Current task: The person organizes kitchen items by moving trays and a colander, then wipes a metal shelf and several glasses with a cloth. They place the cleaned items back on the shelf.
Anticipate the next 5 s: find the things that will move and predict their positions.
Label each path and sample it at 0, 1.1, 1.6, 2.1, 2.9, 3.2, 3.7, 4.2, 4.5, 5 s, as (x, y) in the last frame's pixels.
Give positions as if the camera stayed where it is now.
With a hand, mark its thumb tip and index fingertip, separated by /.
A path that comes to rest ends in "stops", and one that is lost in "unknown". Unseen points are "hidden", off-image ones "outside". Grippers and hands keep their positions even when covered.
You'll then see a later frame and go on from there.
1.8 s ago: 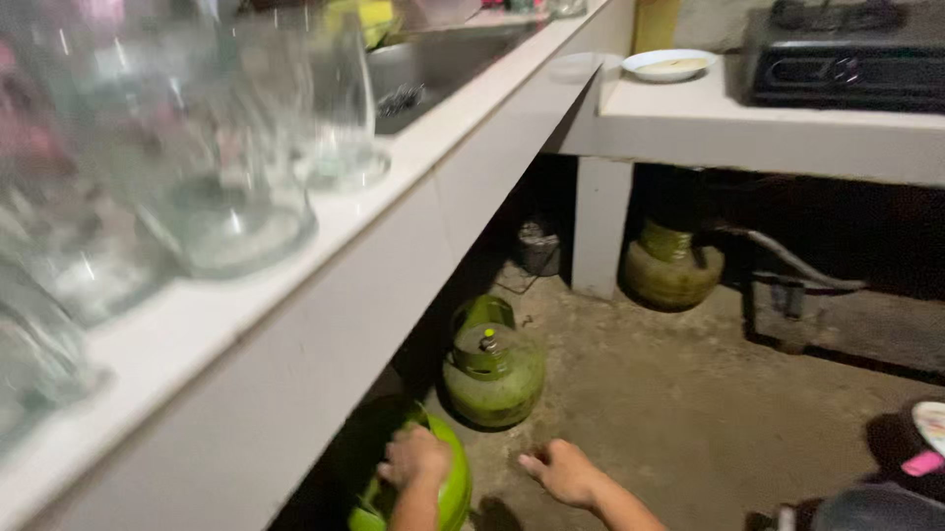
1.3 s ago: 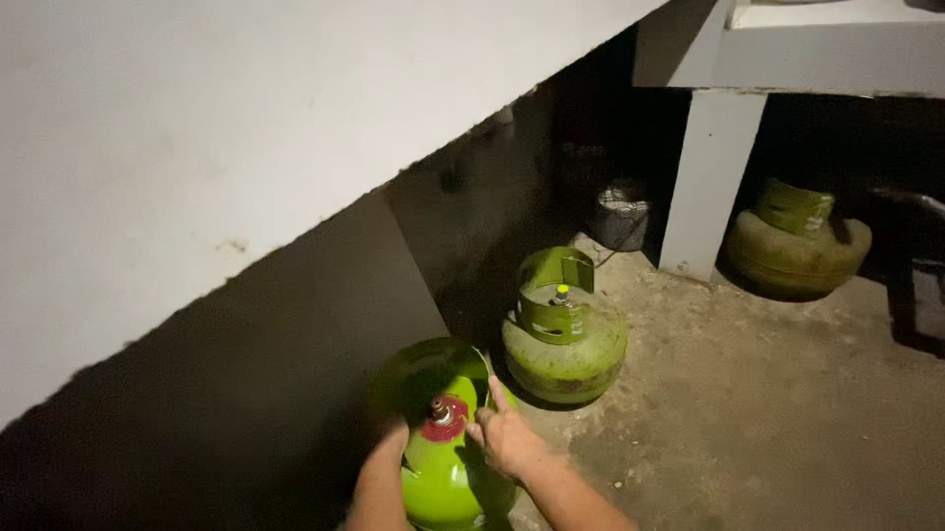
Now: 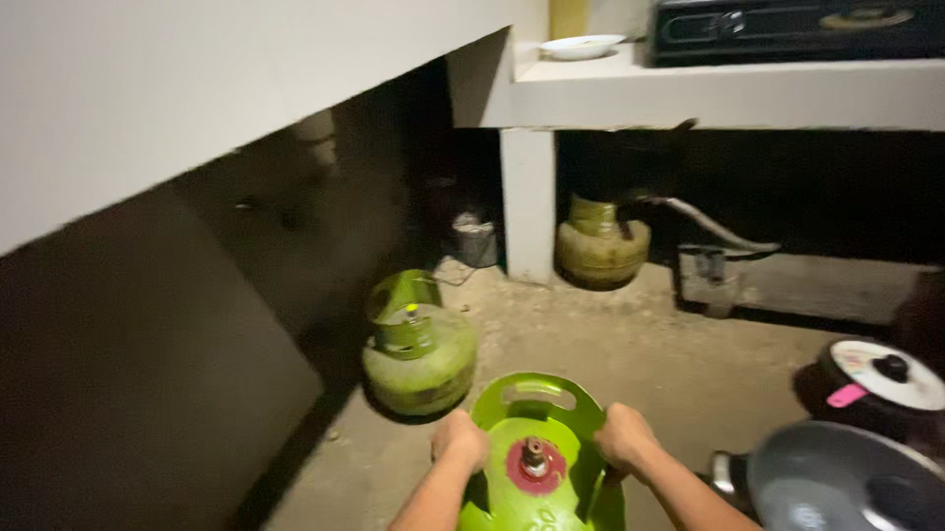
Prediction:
bright green gas cylinder with red valve ring: (536, 472) (565, 445) hidden hidden hidden hidden hidden hidden hidden hidden
worn green gas cylinder with yellow cap: (419, 351) (419, 351) (387, 337) (403, 301) (442, 337) (508, 334) (598, 353) (607, 352) (600, 334) hidden
left hand: (479, 435)/(469, 430) (382, 299)/(376, 294) (359, 303)/(353, 302) (385, 320)/(373, 329) (421, 339)/(422, 339) (495, 325)/(486, 318) (583, 337)/(577, 332) (567, 330)/(565, 310) (578, 325)/(560, 307) (629, 119)/(624, 122)
right hand: (602, 435)/(606, 439) (558, 376)/(560, 367) (457, 343)/(459, 328) (398, 321)/(387, 304) (457, 366)/(458, 369) (532, 370)/(520, 362) (614, 393)/(612, 388) (590, 371)/(590, 371) (590, 362)/(587, 362) (593, 173)/(593, 123)

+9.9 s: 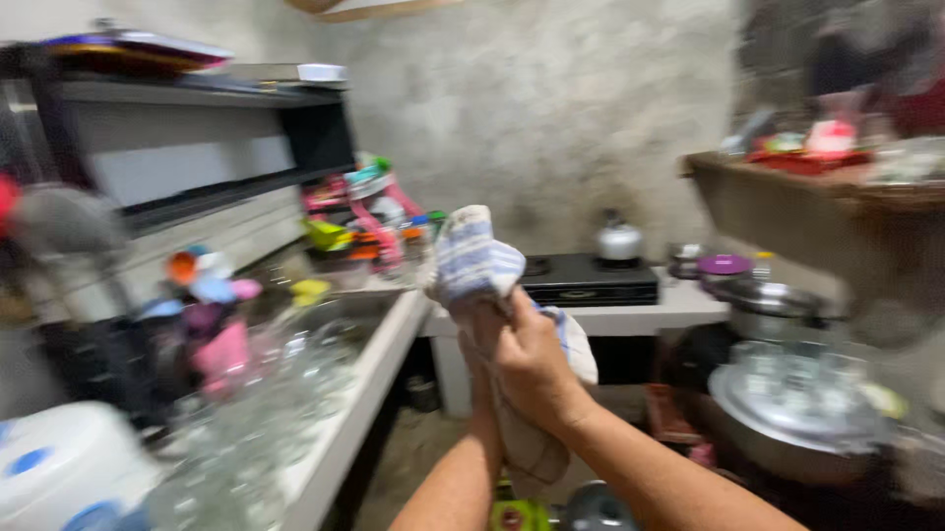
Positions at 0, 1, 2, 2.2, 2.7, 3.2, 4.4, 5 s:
blue and white checked cloth: (502, 324) (398, 417) (359, 404) (316, 362) (387, 372) (430, 358) (495, 378) (443, 388)
clear glass mug: hidden hidden (278, 391) (305, 379) (338, 340) (403, 310) (448, 325) (408, 294)
left hand: (516, 302)/(500, 305) (285, 421)/(290, 420) (280, 380)/(265, 397) (304, 355)/(299, 361) (343, 302)/(342, 302) (397, 282)/(397, 286) (420, 288)/(434, 289) (384, 275)/(388, 268)
right hand: (494, 315)/(486, 292) (376, 351)/(385, 363) (349, 350)/(345, 358) (295, 365)/(296, 346) (352, 312)/(354, 296) (390, 373)/(391, 367) (513, 326)/(497, 298) (452, 294)/(452, 291)

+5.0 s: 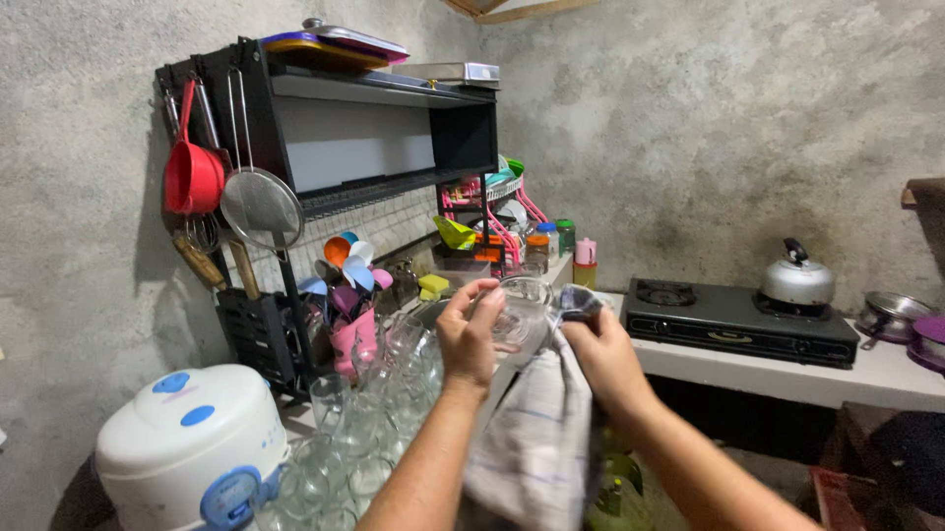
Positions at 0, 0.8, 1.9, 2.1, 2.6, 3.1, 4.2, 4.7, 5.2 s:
blue and white checked cloth: (539, 428) (519, 314) (519, 217) (533, 226) (491, 236) (465, 244) (447, 224) (420, 192) (443, 192)
clear glass mug: (517, 313) (506, 307) (504, 217) (499, 221) (467, 224) (450, 179) (406, 173) (357, 133) (368, 141)
left hand: (494, 287)/(499, 278) (508, 271)/(510, 286) (478, 193)/(511, 191) (485, 199)/(508, 208) (465, 191)/(481, 206) (454, 181)/(463, 176) (417, 162)/(398, 166) (370, 123)/(333, 124) (385, 134)/(342, 128)
right hand: (567, 321)/(567, 316) (500, 350)/(487, 309) (522, 218)/(511, 189) (535, 172)/(539, 163) (476, 222)/(475, 225) (459, 167)/(467, 188) (436, 192)/(440, 189) (381, 149)/(381, 139) (426, 162)/(431, 168)

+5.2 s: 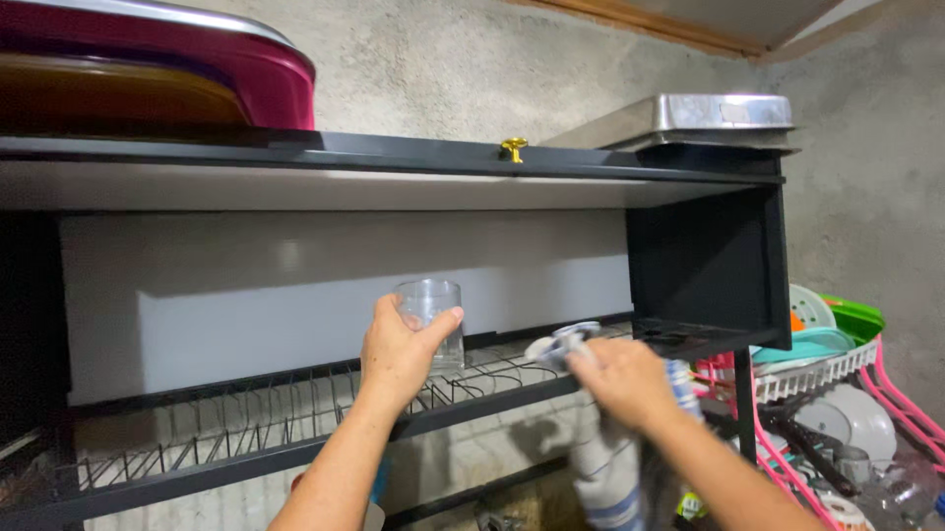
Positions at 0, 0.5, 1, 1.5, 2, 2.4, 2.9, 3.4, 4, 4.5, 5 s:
blue and white checked cloth: (613, 428) (604, 449) (596, 436) (708, 391) (704, 389) (706, 384) (707, 382) (713, 383) (710, 384) (708, 388) (712, 414)
clear glass mug: (431, 324) (440, 336) (489, 324) (617, 293) (635, 313) (638, 309) (628, 308) (618, 308) (624, 308) (621, 311) (644, 300)
left hand: (455, 315)/(393, 298) (469, 332)/(412, 290) (514, 331)/(452, 287) (609, 330)/(609, 272) (604, 318)/(637, 299) (624, 325)/(639, 317) (628, 323)/(642, 290) (625, 311)/(607, 298) (633, 313)/(608, 304) (617, 317)/(597, 296) (655, 339)/(624, 345)
right hand: (574, 357)/(592, 364) (550, 362)/(564, 368) (564, 399)/(570, 385) (679, 336)/(656, 318) (691, 338)/(677, 330) (693, 340)/(678, 333) (697, 340)/(686, 334) (698, 339)/(690, 335) (699, 342)/(689, 337) (698, 340)/(690, 334) (692, 339)/(695, 344)

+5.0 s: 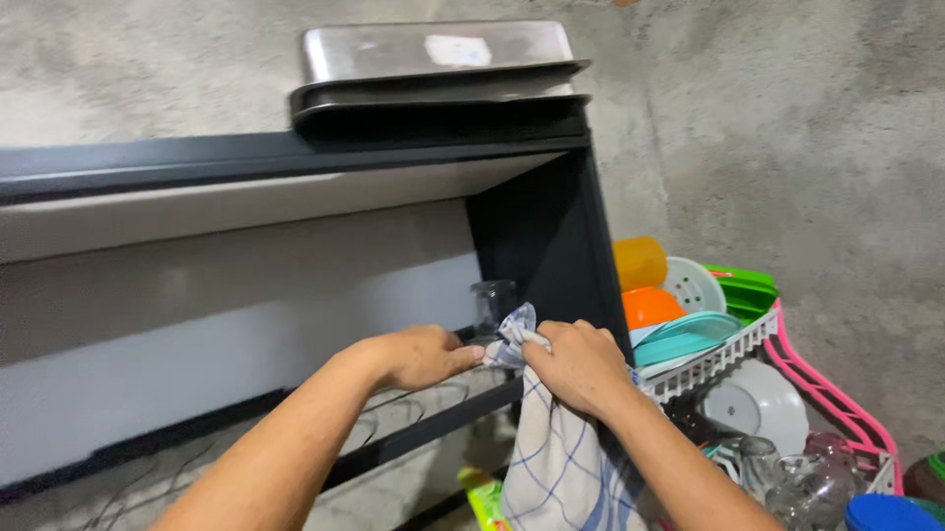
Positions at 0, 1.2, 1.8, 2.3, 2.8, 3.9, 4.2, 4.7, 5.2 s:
blue and white checked cloth: (561, 442) outside outside outside outside outside outside outside outside
left hand: (482, 354)/(463, 360) outside outside outside outside outside outside unknown
right hand: (531, 346)/(544, 349) (160, 477)/(224, 437) outside outside outside outside outside outside (6, 231)/outside

